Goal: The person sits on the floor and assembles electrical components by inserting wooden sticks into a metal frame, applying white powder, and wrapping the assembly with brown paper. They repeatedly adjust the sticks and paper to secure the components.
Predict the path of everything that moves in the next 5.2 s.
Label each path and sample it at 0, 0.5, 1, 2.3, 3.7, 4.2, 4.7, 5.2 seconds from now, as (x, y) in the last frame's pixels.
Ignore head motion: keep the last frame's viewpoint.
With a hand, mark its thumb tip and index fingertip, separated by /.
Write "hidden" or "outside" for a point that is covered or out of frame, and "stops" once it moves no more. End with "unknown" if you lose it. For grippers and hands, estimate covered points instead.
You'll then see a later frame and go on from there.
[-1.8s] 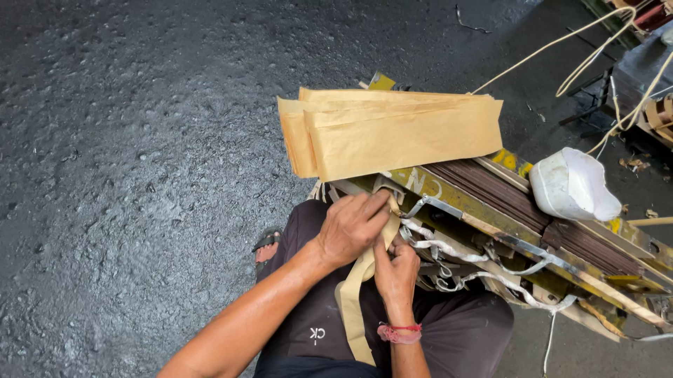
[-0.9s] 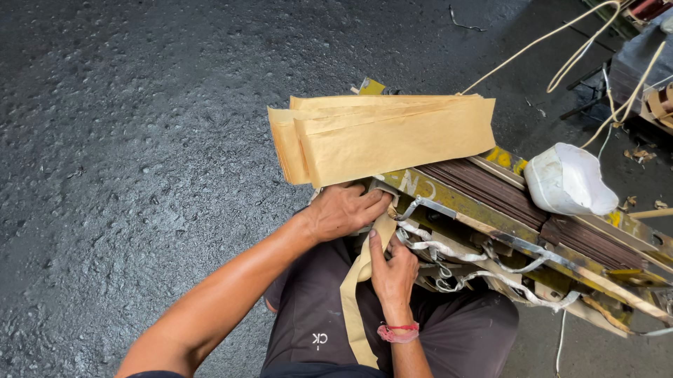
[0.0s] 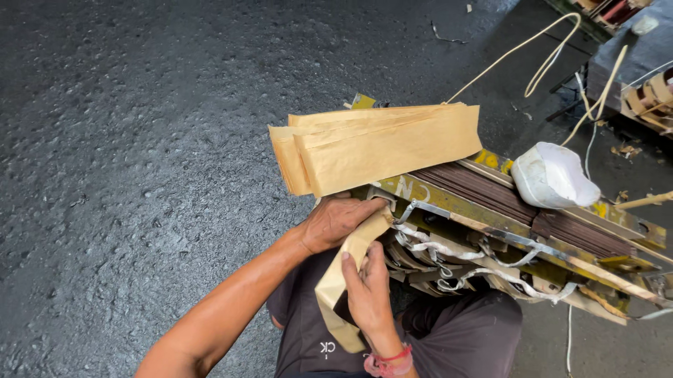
brown paper strip: (334, 279) (361, 281) (339, 271) (314, 274) (313, 277) (314, 280) (317, 275) (316, 274)
white insulated lead wire with hooked end: (463, 279) (463, 279) (463, 279) (452, 280) (433, 278) (440, 277) (466, 288) (483, 278)
white insulated lead wire: (429, 244) (429, 244) (429, 244) (429, 244) (426, 230) (429, 235) stops
left hand: (365, 222)/(382, 200) (376, 212)/(379, 200) (379, 223)/(377, 204) (363, 222)/(373, 206) (365, 218)/(373, 198) stops
right hand: (343, 252)/(351, 246) (416, 245)/(414, 232) (391, 207)/(421, 214) (425, 268)/(438, 266) (403, 225)/(441, 236) (437, 262)/(455, 255) (419, 317)/(444, 277) (392, 270)/(414, 260)

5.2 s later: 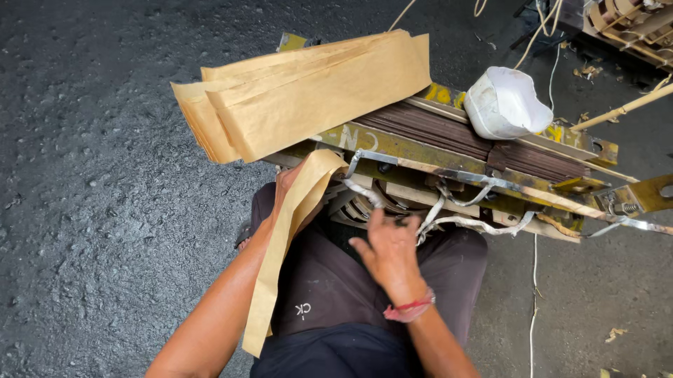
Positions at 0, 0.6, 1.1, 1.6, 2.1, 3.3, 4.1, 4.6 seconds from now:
brown paper strip: (274, 250) (274, 256) (289, 246) (294, 244) (293, 244) (292, 249) (282, 269) (276, 167)
white insulated lead wire: (370, 196) (395, 200) (372, 208) (387, 178) (387, 183) (394, 187) stops
left hand: (324, 183)/(326, 167) (334, 184)/(333, 166) (342, 180)/(340, 168) (346, 179)/(333, 172) (334, 173)/(331, 167) (335, 180)/(335, 169) (346, 191)/(350, 169) (347, 199)/(360, 181)
right hand: (356, 236)/(377, 223) (410, 221)/(437, 216) (364, 221)/(378, 213) (396, 189)/(416, 198) (366, 193)/(392, 192) (384, 201)/(403, 194) (368, 183)/(385, 183) (368, 186)/(399, 177)

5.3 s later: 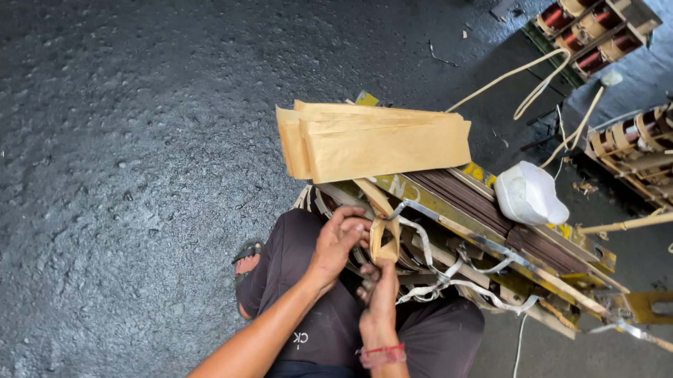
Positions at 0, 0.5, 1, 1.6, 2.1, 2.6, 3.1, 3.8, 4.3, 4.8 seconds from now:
brown paper strip: (384, 244) (380, 251) (370, 274) (378, 258) (332, 299) (360, 218) (448, 165) (357, 280) (349, 228) (485, 209)
left hand: (362, 224)/(364, 209) (372, 239)/(373, 223) (371, 255)/(374, 262) (369, 226)/(377, 206) (374, 226)/(379, 213) (375, 227)/(379, 214) (383, 237)/(393, 228) (371, 234)/(380, 216) (375, 217)/(374, 212) (377, 240)/(402, 229)
right hand: (383, 258)/(375, 257) (405, 251)/(437, 240) (407, 294)/(419, 291) (375, 268)/(377, 267) (371, 261)/(381, 262) (388, 230)/(410, 233) (395, 250)/(398, 230) (353, 282)/(362, 286) (391, 222)/(412, 232) (387, 251)/(397, 234)

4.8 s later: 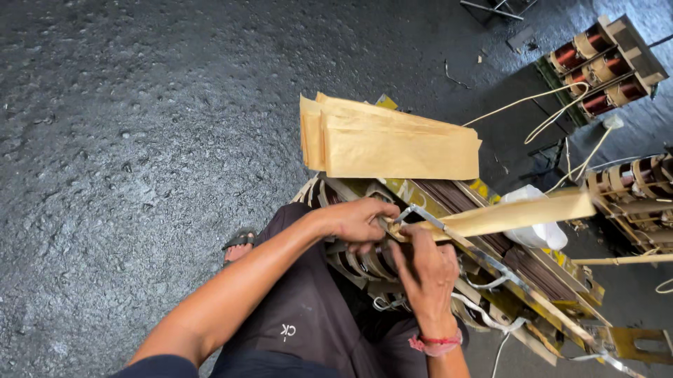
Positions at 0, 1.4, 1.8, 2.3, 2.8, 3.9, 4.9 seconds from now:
brown paper strip: (489, 218) (350, 285) (387, 179) (476, 218) (427, 294) (423, 274) (413, 258)
left hand: (379, 237)/(404, 230) (384, 236)/(392, 219) (382, 218)/(381, 209) (395, 212)/(403, 219) (386, 219)/(387, 225) (390, 215)/(402, 220) (388, 214)/(401, 214)
right hand: (390, 248)/(401, 232) (360, 273)/(361, 269) (396, 207)/(410, 222) (396, 242)/(413, 219) (517, 243)/(539, 234) (401, 213)/(421, 210) (411, 245)/(416, 251)

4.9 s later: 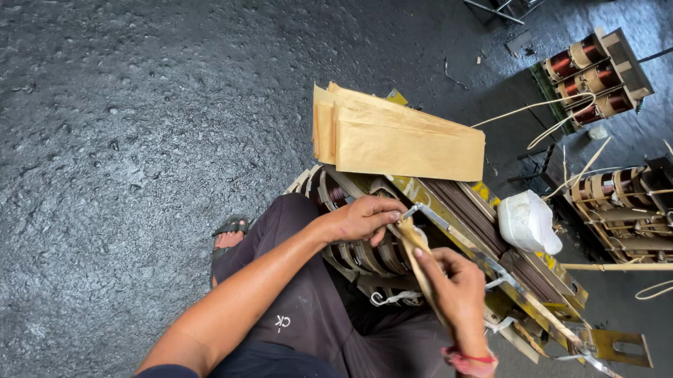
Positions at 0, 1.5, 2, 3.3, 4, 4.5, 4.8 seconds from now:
brown paper strip: (419, 262) (466, 230) (431, 260) (434, 236) (440, 201) (453, 206) (426, 261)
left hand: (397, 217)/(409, 219) (420, 202)/(406, 245) (401, 221)/(408, 213) (406, 217)/(409, 220) (412, 212)/(409, 217) (421, 210)/(425, 199) (422, 208)/(418, 210)
right hand: (418, 250)/(421, 257) (404, 253)/(428, 231) (428, 212)/(445, 201) (420, 243)/(446, 220) (428, 201)/(445, 188) (431, 206)/(472, 183) (436, 227)/(455, 212)

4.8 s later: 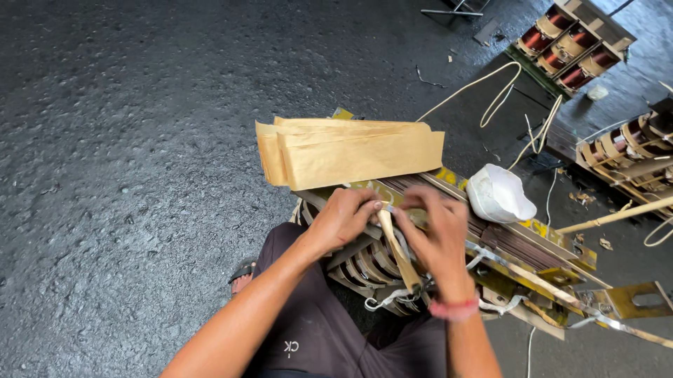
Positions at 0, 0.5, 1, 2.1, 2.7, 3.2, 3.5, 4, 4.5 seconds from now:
brown paper strip: (400, 252) (406, 236) (422, 175) (393, 233) (427, 187) (421, 208) (409, 224) (412, 231) (423, 208)
left hand: (380, 202)/(380, 205) (376, 209)/(385, 189) (392, 194)/(387, 200) (381, 210)/(397, 190) (406, 199)/(397, 185) (415, 193)/(399, 194) (412, 208)/(410, 202) (398, 221)/(414, 209) (408, 205)/(393, 215)
right hand: (394, 217)/(408, 198) (407, 231)/(422, 228) (411, 235)/(421, 237) (396, 231)/(383, 229) (435, 229)/(438, 210) (410, 220)/(414, 209) (406, 233)/(403, 234) (415, 233)/(398, 230) (430, 235)/(432, 211)

